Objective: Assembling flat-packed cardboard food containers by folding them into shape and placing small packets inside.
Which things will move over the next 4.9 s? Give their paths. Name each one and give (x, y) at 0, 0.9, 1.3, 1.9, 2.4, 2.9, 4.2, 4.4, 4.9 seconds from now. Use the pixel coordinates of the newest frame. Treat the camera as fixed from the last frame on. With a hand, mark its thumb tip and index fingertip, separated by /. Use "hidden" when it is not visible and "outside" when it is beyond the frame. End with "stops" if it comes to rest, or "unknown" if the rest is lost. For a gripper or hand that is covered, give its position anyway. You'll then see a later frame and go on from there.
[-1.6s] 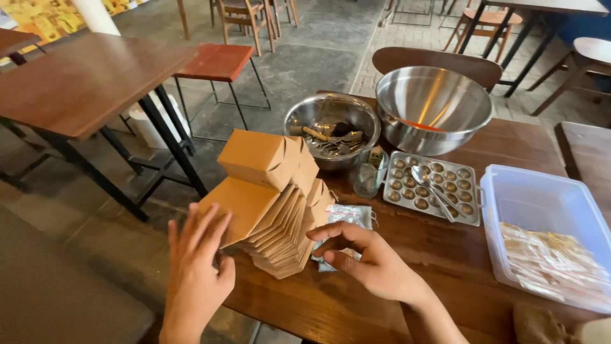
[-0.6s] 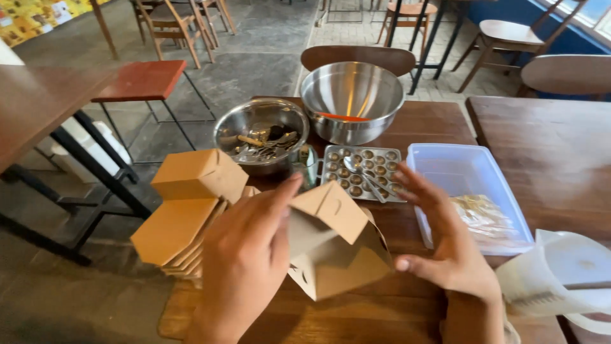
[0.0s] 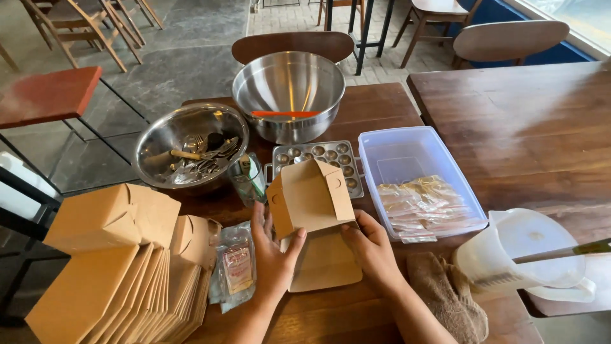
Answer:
brown cardboard food box: (313, 220) (303, 234) (305, 235) (304, 234) (308, 237) (303, 240) (307, 275) (307, 277) (319, 254)
brown cloth: (447, 298) (433, 289) (482, 332) (431, 291) (454, 302) (448, 294) stops
left hand: (300, 231)/(257, 204) (277, 238)/(271, 215) (277, 239)/(274, 217) (275, 239)/(270, 217) (281, 240)/(276, 216) (275, 246)/(272, 218) (266, 257)/(277, 239) (266, 260)/(277, 240) (295, 304)/(270, 293)
right hand: (345, 227)/(335, 222) (423, 326)/(438, 292) outside/(497, 316) (434, 329)/(446, 288) (403, 303)/(422, 267) (342, 264)/(367, 214) (350, 248)/(328, 227) (349, 252)/(329, 236) (341, 254)/(350, 229)

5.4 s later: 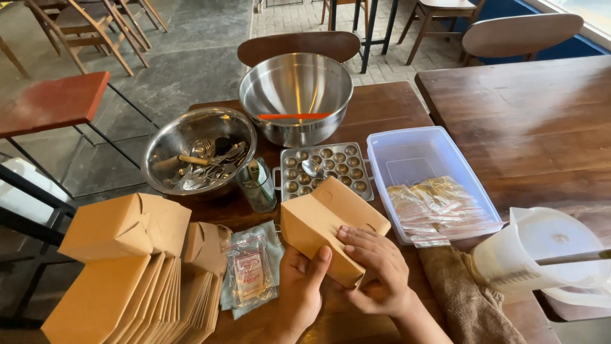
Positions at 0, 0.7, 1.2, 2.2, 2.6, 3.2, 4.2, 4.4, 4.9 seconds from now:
brown cardboard food box: (331, 227) (301, 230) (292, 223) (298, 215) (299, 215) (311, 220) (302, 224) (297, 218) (292, 223)
left hand: (325, 252)/(327, 232) (322, 261)/(322, 275) (317, 258)/(319, 247) (315, 255)/(320, 242) (315, 256)/(324, 248) (320, 257)/(328, 251) (302, 248)/(311, 254) (298, 247)/(305, 251) (278, 245)/(288, 240)
right hand: (342, 281)/(347, 250) (334, 271)/(327, 242) (326, 261)/(328, 232) (327, 256)/(328, 243) (325, 256)/(328, 248) (324, 260)/(326, 246) (324, 258)/(325, 241) (322, 254)/(321, 244) (326, 257)/(322, 250)

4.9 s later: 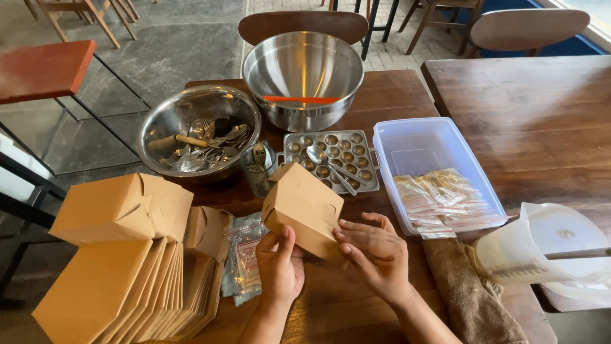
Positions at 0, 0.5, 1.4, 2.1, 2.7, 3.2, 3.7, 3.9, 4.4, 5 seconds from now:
brown cardboard food box: (304, 210) (308, 223) (303, 231) (320, 228) (333, 268) (337, 270) (336, 239) (315, 233) (334, 214) (330, 220)
left hand: (288, 232)/(297, 227) (261, 221)/(288, 200) (335, 275)/(339, 268) (341, 302)/(341, 242) (292, 228)/(296, 221) (289, 220)/(294, 234) (304, 222)/(307, 212) (273, 218)/(272, 202) (285, 222)/(292, 195) (288, 218)/(282, 193)
right hand: (340, 246)/(336, 239) (337, 239)/(341, 221) (348, 272)/(359, 245) (341, 259)/(370, 209) (361, 243)/(355, 194) (365, 235)/(353, 194) (366, 214)/(367, 181) (354, 223)/(341, 199) (373, 211)/(359, 195) (363, 224)/(350, 216)

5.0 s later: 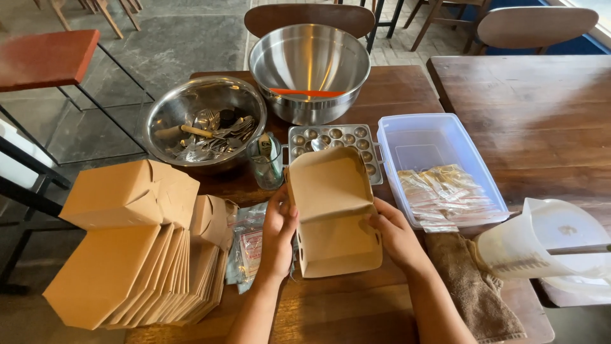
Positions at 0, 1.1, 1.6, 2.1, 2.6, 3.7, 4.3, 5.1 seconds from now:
brown cardboard food box: (334, 212) (330, 249) (339, 250) (340, 246) (333, 243) (327, 235) (325, 232) (327, 230)
small clear plastic packet: hidden hidden (426, 194) (424, 192) (371, 240) (327, 251) stops
left hand: (294, 208)/(287, 185) (284, 203)/(291, 213) (310, 214)/(296, 190) (311, 208)/(310, 195) (302, 205)/(301, 192) (287, 198)/(290, 184) (292, 208)/(281, 177) (288, 218)/(291, 185)
right hand: (367, 217)/(354, 208) (371, 218)/(367, 184) (430, 203)/(418, 187) (437, 175)/(437, 172) (390, 226)/(381, 224) (379, 222)/(375, 206) (363, 223)/(357, 209) (362, 244)/(354, 216)

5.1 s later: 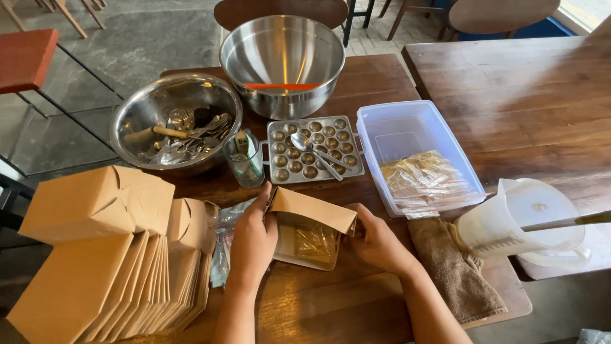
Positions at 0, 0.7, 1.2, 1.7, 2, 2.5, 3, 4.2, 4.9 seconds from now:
brown cardboard food box: (309, 225) (313, 222) (322, 195) (313, 202) (320, 200) (322, 213) (310, 212) (323, 214) (306, 219)
left hand: (269, 216)/(269, 182) (282, 210)/(283, 218) (283, 208)/(294, 190) (283, 213)/(290, 193) (299, 222)/(299, 195) (303, 235)/(309, 207) (306, 235)/(317, 210) (296, 233)/(299, 204) (305, 225)/(294, 190)
right hand: (345, 236)/(335, 209) (326, 235)/(329, 210) (362, 217)/(352, 196) (330, 244)/(328, 231) (360, 218)/(410, 171) (329, 206)/(364, 130) (320, 196)/(325, 137) (352, 158)/(343, 138) (309, 207)/(308, 178)

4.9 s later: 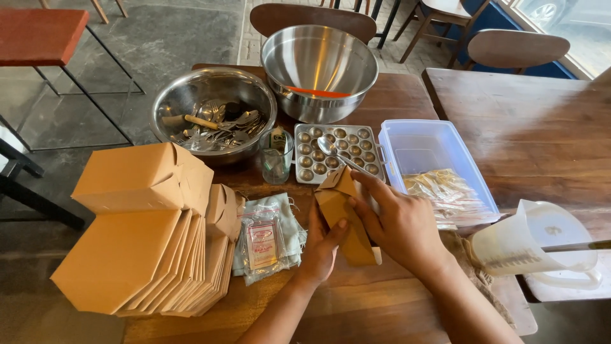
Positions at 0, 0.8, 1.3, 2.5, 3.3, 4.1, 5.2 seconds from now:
brown cardboard food box: (346, 214) (319, 199) (327, 200) (322, 195) (318, 198) (322, 207) (329, 208)
left hand: (344, 220)/(329, 187) (295, 194)/(299, 191) (296, 189)/(301, 186) (318, 188)/(286, 179) (303, 201)/(277, 182) (285, 194)/(319, 191) (293, 206)/(327, 193)
right hand: (354, 201)/(356, 175) (356, 230)/(341, 195) (368, 227)/(344, 188) (350, 215)/(346, 184) (343, 225)/(344, 193) (339, 245)/(338, 198) (335, 244)/(340, 198)

